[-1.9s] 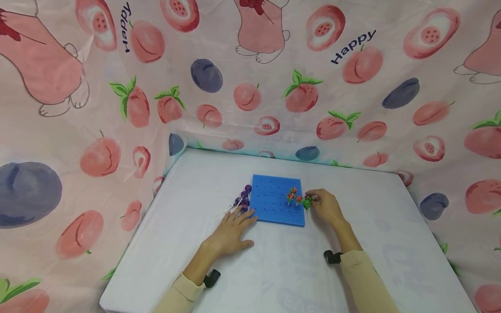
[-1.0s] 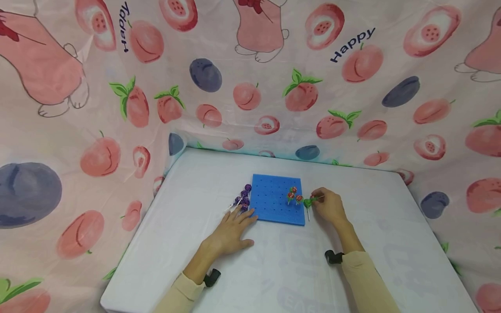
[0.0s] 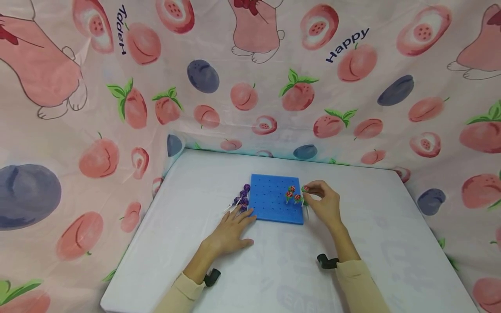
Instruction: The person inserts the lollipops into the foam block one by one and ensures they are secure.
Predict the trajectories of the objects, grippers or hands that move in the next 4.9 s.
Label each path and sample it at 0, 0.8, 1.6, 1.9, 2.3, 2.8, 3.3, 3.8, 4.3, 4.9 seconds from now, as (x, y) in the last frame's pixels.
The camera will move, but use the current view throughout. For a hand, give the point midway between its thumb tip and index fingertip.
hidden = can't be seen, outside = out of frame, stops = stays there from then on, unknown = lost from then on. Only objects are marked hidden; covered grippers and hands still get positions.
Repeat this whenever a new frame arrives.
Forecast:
green-wrapped lollipop: (304, 190) (293, 192) (290, 195) (289, 196) (289, 198) (289, 200) stops
right hand: (307, 190) (294, 194) (292, 198) (291, 199) (290, 202) (290, 205) (292, 207) (295, 206) (307, 197) (311, 194)

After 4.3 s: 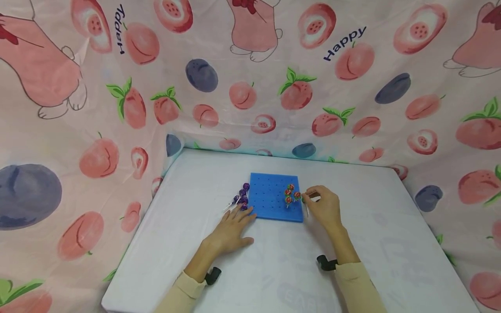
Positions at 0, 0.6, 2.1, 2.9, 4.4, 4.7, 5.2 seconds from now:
green-wrapped lollipop: (305, 200) (305, 200) (309, 199) (315, 186) (308, 190) (306, 193) (302, 195)
right hand: (306, 195) (310, 192) (310, 194) (312, 186) (309, 190) (306, 192) (302, 195)

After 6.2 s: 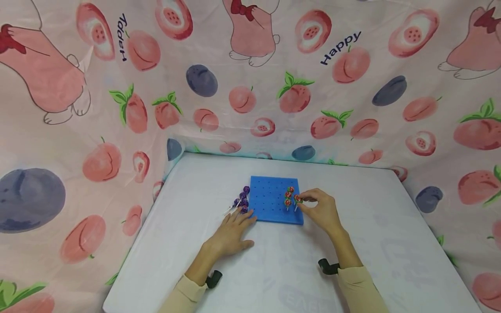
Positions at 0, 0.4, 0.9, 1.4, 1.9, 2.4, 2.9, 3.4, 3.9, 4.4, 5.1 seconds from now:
right hand: (299, 200) (298, 201) (297, 205) (297, 205) (301, 204) (304, 205) (299, 215) stops

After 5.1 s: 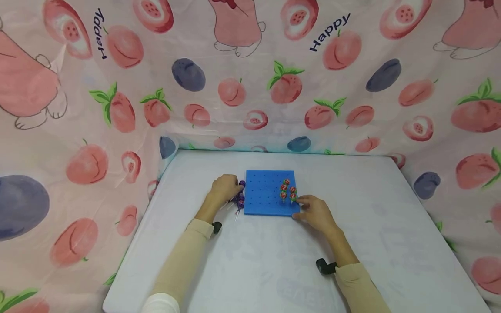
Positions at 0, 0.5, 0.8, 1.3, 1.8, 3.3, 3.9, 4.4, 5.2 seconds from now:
purple-wrapped lollipop: (239, 190) (239, 190) (238, 189) (236, 180) (238, 173) (250, 176) (251, 177) (253, 180) (253, 183)
left hand: (241, 187) (242, 190) (241, 190) (240, 183) (247, 175) (254, 176) (255, 178) (256, 182) (257, 185)

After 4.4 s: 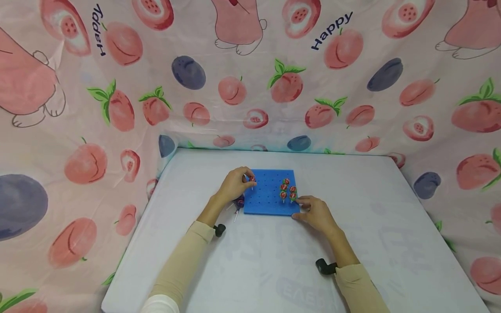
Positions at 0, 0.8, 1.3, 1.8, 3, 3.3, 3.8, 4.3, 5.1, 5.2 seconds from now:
purple-wrapped lollipop: hidden hidden hidden hidden (241, 182) (241, 181) (241, 176) (239, 169) (245, 162) (247, 162)
left hand: (256, 181) (257, 184) (257, 183) (250, 176) (246, 181) (246, 181) (246, 178) (244, 169) (252, 162) (253, 162)

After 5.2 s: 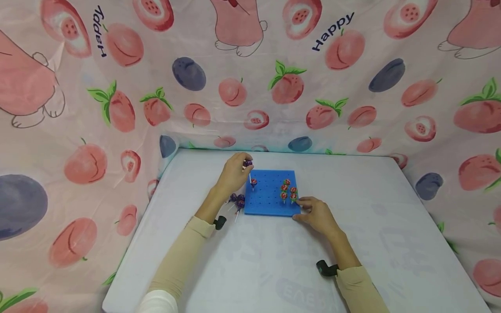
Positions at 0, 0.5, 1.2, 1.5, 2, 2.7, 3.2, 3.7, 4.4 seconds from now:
purple-wrapped lollipop: (247, 163) (254, 164) (261, 173) (262, 175) (262, 177) (261, 180) stops
left hand: (254, 163) (260, 166) (267, 175) (268, 178) (268, 179) (267, 182) (267, 183) (267, 184) (254, 173)

